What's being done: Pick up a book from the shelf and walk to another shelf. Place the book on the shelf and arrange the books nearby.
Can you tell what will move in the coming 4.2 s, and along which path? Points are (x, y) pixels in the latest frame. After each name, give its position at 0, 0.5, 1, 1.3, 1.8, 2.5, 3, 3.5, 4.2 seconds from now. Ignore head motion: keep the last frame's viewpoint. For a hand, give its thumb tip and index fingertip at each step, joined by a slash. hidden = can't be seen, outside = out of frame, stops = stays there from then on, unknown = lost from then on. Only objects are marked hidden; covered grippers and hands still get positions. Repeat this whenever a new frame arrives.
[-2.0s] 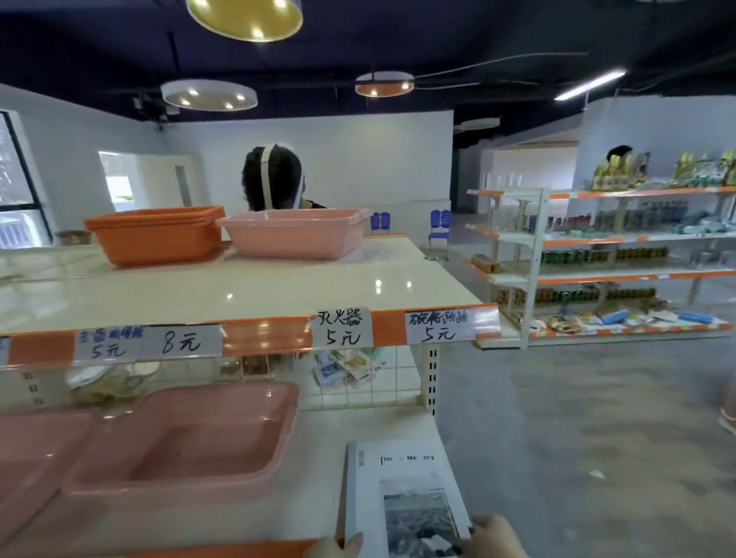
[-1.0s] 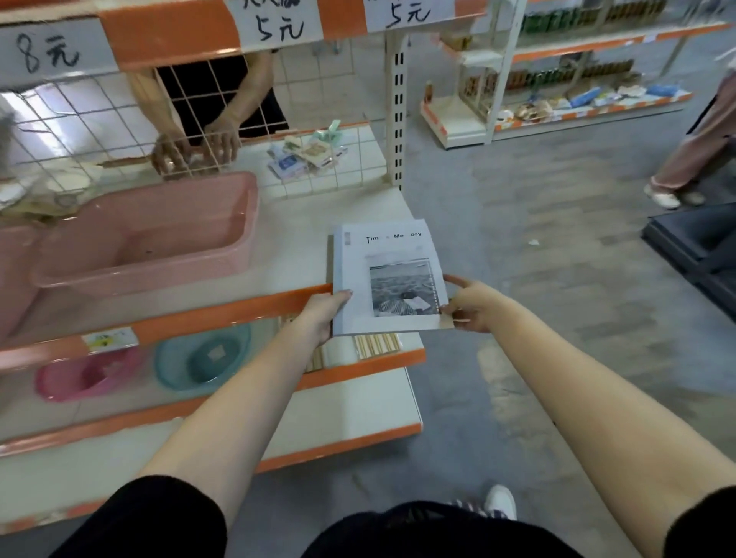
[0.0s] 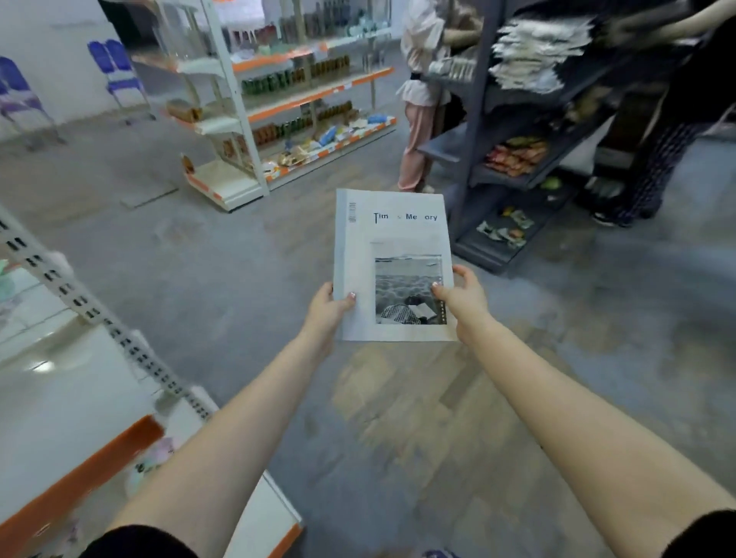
white book with large seascape photo: (394, 267) (615, 198) (698, 149) (710, 115) (703, 115) (688, 77) (643, 58) (607, 55) (583, 56)
left hand: (360, 296)/(355, 286) (554, 221)/(555, 214) (635, 162)/(634, 153) (650, 132)/(648, 126) (657, 115)/(659, 118) (651, 87)/(650, 89) (614, 67)/(618, 62) (589, 62)/(586, 60) (581, 64)/(568, 64)
right hand: (440, 286)/(457, 267) (651, 229)/(675, 213) outside outside (733, 130)/outside (717, 87)/(713, 80) (667, 65)/(664, 59) (627, 58)/(623, 55) (593, 56)/(584, 61)

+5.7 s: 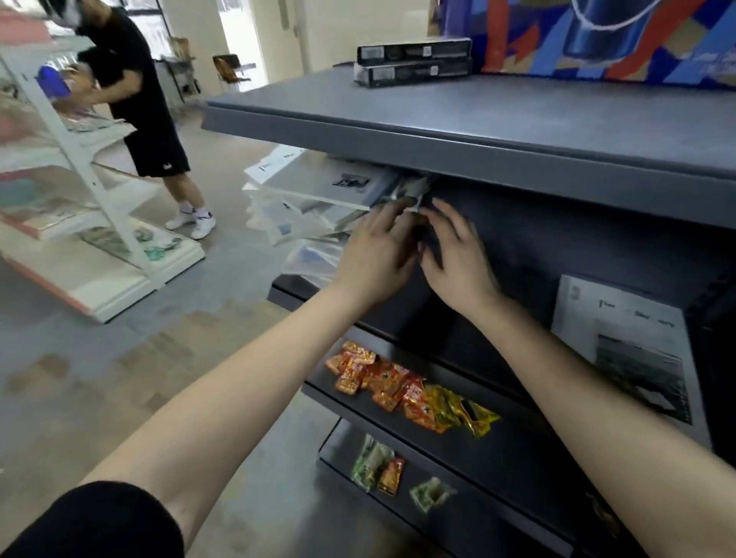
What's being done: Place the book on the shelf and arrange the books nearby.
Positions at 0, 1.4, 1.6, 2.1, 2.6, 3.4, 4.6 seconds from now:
white book with two small corner photos: (328, 181) (346, 196) (351, 193) (360, 205) (343, 197) (376, 226) (585, 343)
left hand: (413, 246)/(413, 228) (279, 232)/(311, 203) (302, 227)/(322, 221) (298, 230)/(317, 228) (284, 233)/(310, 221) (285, 291)/(306, 249) (549, 383)/(548, 366)
right hand: (425, 246)/(423, 214) (399, 238)/(345, 214) (415, 232)/(375, 206) (390, 242)/(376, 218) (383, 253)/(368, 217) (433, 257)/(398, 219) (592, 400)/(600, 383)

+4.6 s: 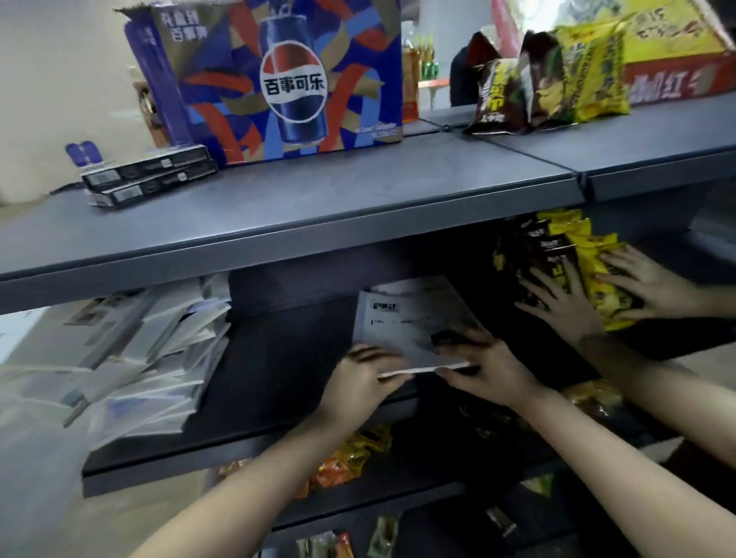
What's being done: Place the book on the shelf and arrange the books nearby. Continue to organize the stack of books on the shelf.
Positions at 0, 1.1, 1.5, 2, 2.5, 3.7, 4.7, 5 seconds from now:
white book with two small corner photos: (412, 329) (412, 325) (412, 313) (421, 312) (444, 300) stops
white book with photo collage: (81, 328) (81, 328) (81, 328) (81, 328) (81, 328) (116, 317) (119, 314) (136, 310)
left hand: (407, 374)/(400, 361) (433, 360)/(416, 343) (430, 362)/(414, 343) (402, 357)/(392, 339) (189, 328)/(177, 297) (62, 395)/(65, 379) (16, 380)/(49, 367) (100, 385)/(112, 360)
right hand: (435, 367)/(433, 351) (476, 359)/(453, 344) (470, 353)/(452, 340) (423, 332)/(419, 320) (207, 313)/(207, 291) (118, 371)/(108, 346) (102, 357)/(86, 319) (162, 349)/(127, 335)

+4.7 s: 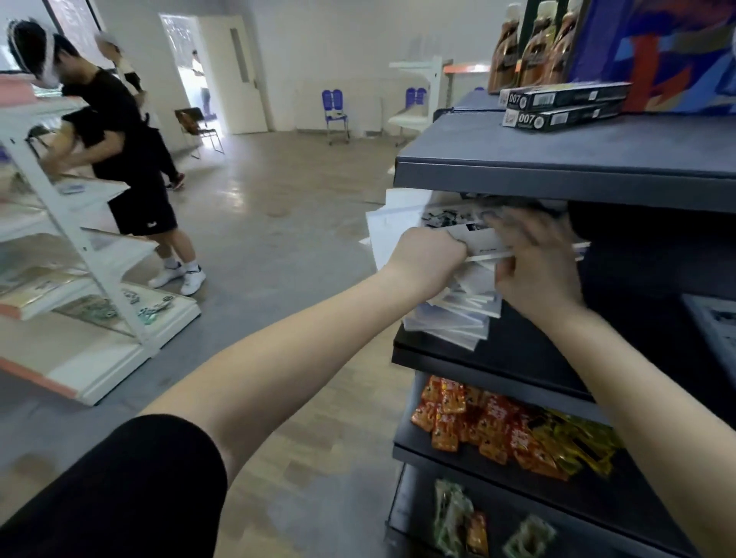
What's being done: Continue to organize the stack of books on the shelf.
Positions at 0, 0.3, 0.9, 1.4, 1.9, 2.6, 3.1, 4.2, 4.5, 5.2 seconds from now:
white book with photo collage: (483, 230) (487, 232) (497, 251) (526, 254) (703, 304) outside outside outside outside outside
left hand: (439, 254)/(449, 253) (499, 283)/(498, 267) (474, 293)/(483, 255) (553, 320)/(544, 278) outside outside outside outside (677, 333)/(670, 307) (492, 241)/(481, 217)
right hand: (502, 261)/(489, 224) (519, 274)/(494, 250) (571, 261)/(546, 226) (585, 321)/(569, 288) outside outside outside outside (712, 304)/(698, 298) (529, 228)/(522, 212)

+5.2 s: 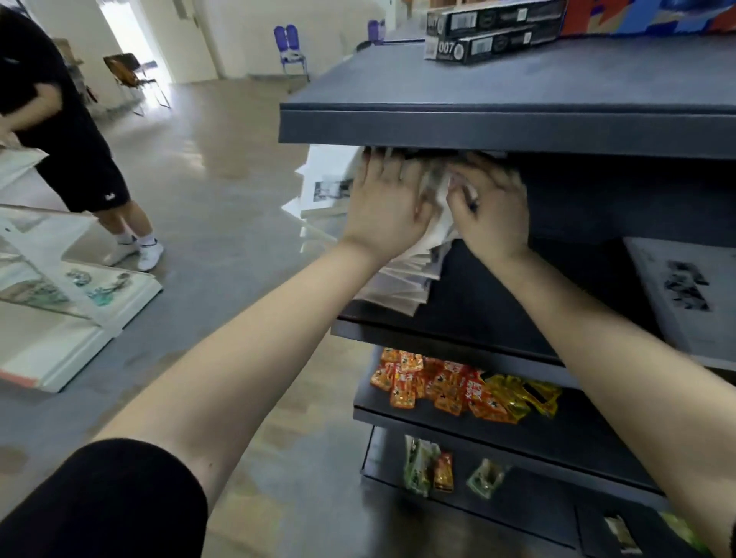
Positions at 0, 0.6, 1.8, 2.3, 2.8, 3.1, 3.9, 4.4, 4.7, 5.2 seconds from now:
white book with dark square photo: (414, 178) (409, 181) (415, 196) (422, 197) (428, 196) (426, 195) (596, 234) (709, 339) (696, 319) (692, 302)
left hand: (411, 200)/(403, 172) (321, 215)/(338, 180) (316, 228)/(334, 194) (338, 226)/(343, 199) (371, 234)/(361, 199) (394, 247)/(389, 218) (612, 307)/(600, 282) outside/(718, 377) (727, 393)/(715, 352) (732, 366)/(718, 331)
right hand: (452, 182)/(449, 164) (363, 216)/(381, 178) (394, 251)/(377, 207) (412, 246)/(410, 207) (407, 253)/(411, 219) (407, 252)/(414, 214) (646, 307)/(657, 267) outside outside outside

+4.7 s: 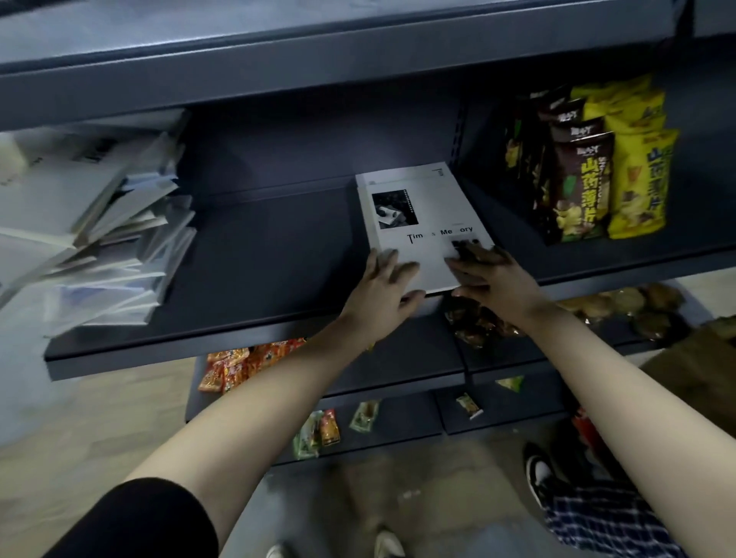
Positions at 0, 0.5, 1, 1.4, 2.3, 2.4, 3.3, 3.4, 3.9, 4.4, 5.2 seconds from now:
white book with dark square photo: (423, 232) (423, 217) (420, 215) (422, 215) (420, 210) (420, 210) (426, 199) stops
white book with small dark photos: (57, 182) (57, 182) (57, 182) (57, 182) (57, 182) (57, 182) (57, 182) (57, 182) (94, 171) (116, 153) (119, 166)
left hand: (418, 293)/(411, 261) (422, 269)/(413, 242) (418, 267)/(403, 241) (413, 266)/(399, 241) (409, 266)/(398, 242) (410, 266)/(399, 242) (294, 217)/(288, 182) (230, 214)/(220, 174) outside outside outside
right hand: (453, 290)/(449, 253) (442, 267)/(444, 235) (447, 264)/(445, 234) (448, 261)/(448, 234) (446, 255)/(443, 233) (446, 254)/(444, 234) (312, 174)/(301, 160) (258, 175)/(246, 161) (27, 222)/(15, 190) outside (102, 192)/(83, 186)

